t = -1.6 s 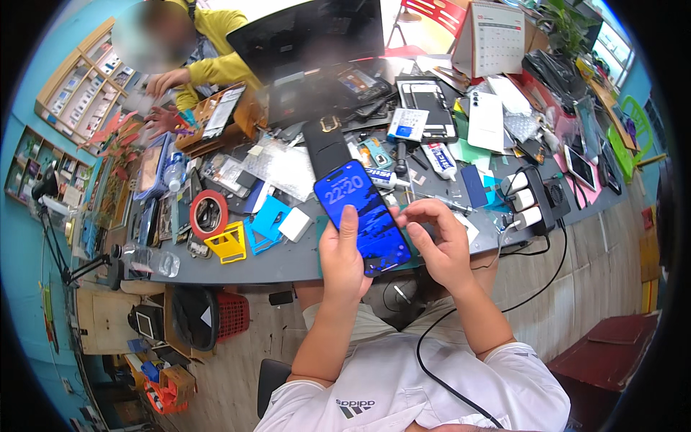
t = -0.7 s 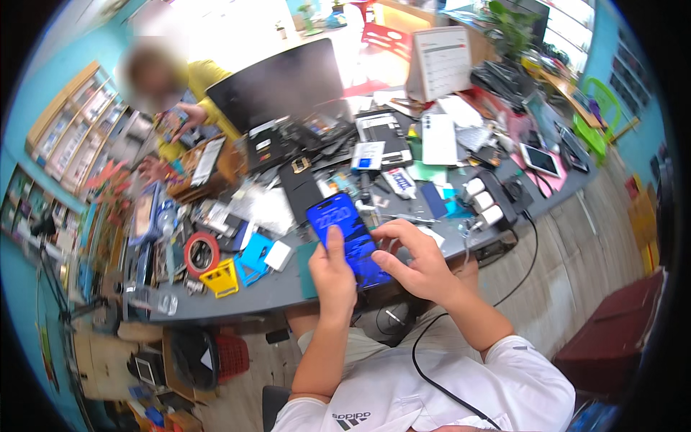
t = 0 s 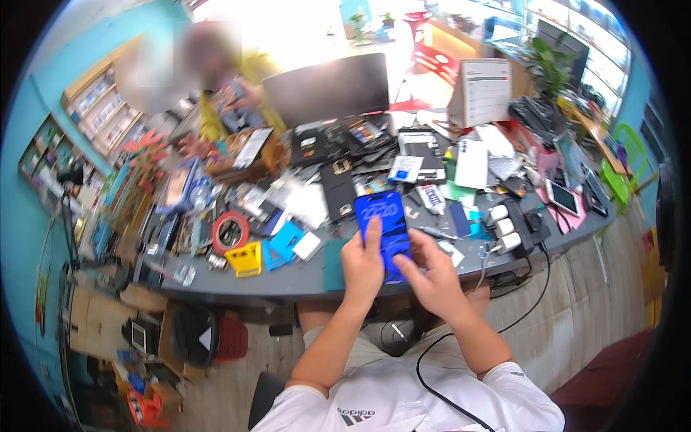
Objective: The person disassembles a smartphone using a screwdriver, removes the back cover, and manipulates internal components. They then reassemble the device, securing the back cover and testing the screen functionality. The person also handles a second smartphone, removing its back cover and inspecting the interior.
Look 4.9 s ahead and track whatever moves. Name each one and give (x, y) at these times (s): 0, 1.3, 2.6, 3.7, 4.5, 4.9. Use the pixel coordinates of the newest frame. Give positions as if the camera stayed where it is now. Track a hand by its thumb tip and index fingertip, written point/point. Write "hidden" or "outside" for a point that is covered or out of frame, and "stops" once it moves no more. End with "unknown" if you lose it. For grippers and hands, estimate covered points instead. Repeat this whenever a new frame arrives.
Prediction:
dark smartphone with blue lock screen: (383, 235) (295, 197) (300, 201) stops
smartphone with exposed internals: hidden hidden (265, 141) (285, 121) (401, 220) (382, 235)
left hand: (372, 219)/(388, 230) (350, 228)/(372, 254) (344, 230)/(368, 253) (341, 228)/(364, 250) (403, 238)/(367, 191) (401, 261)/(397, 207)
right hand: (399, 259)/(405, 231) (297, 210)/(308, 178) (268, 160)/(272, 122) (307, 105)/(307, 107) (432, 217)/(428, 203) (432, 263)/(441, 231)

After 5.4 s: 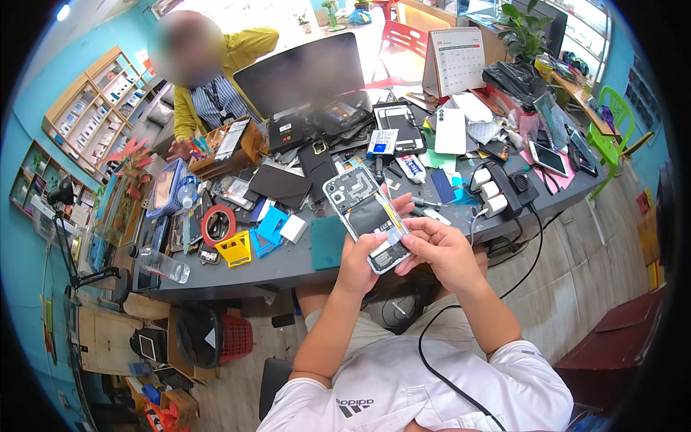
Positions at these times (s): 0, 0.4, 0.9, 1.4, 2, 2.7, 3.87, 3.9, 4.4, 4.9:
smartphone with exposed internals: (368, 218) (369, 219) (356, 237) (347, 243) (346, 244) (352, 247) (351, 246) (351, 245) (348, 249) (340, 248)
left hand: (378, 233)/(387, 189) (355, 213)/(368, 205) (340, 239)/(350, 229) (333, 246)/(341, 236) (340, 249)/(342, 235) (343, 247)/(348, 236) (345, 255)/(351, 247) (345, 255)/(352, 248) (338, 259)/(356, 264) (332, 258)/(346, 268)
right hand: (407, 234)/(396, 225) (405, 236)/(397, 225) (391, 245)/(380, 236) (381, 249)/(370, 236) (393, 238)/(382, 233) (388, 254)/(383, 249) (383, 238)/(377, 242) (384, 237)/(377, 242) (377, 232)/(373, 234) (407, 231)/(405, 230)

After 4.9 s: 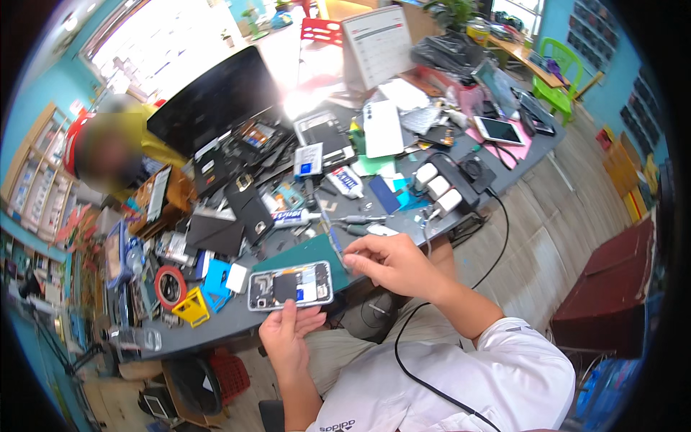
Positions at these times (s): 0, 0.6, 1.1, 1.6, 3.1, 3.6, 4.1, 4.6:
white smartphone with black screen: (499, 131) (499, 131) (499, 131) (499, 131) (491, 128) (491, 127) (494, 117) (533, 152)
left hand: (284, 301)/(301, 305) (285, 304)/(304, 307) (275, 296)/(297, 303) (271, 291)/(296, 296) (285, 318)/(313, 318) (319, 323)/(336, 324) (332, 320)/(344, 323) (376, 362)/(377, 337)
right hand: (349, 261)/(349, 257) (433, 236)/(424, 229) (421, 249)/(412, 241) (422, 251)/(414, 243) (507, 151)/(494, 120) (501, 148)/(486, 115) (500, 139)/(490, 101) (531, 177)/(551, 136)

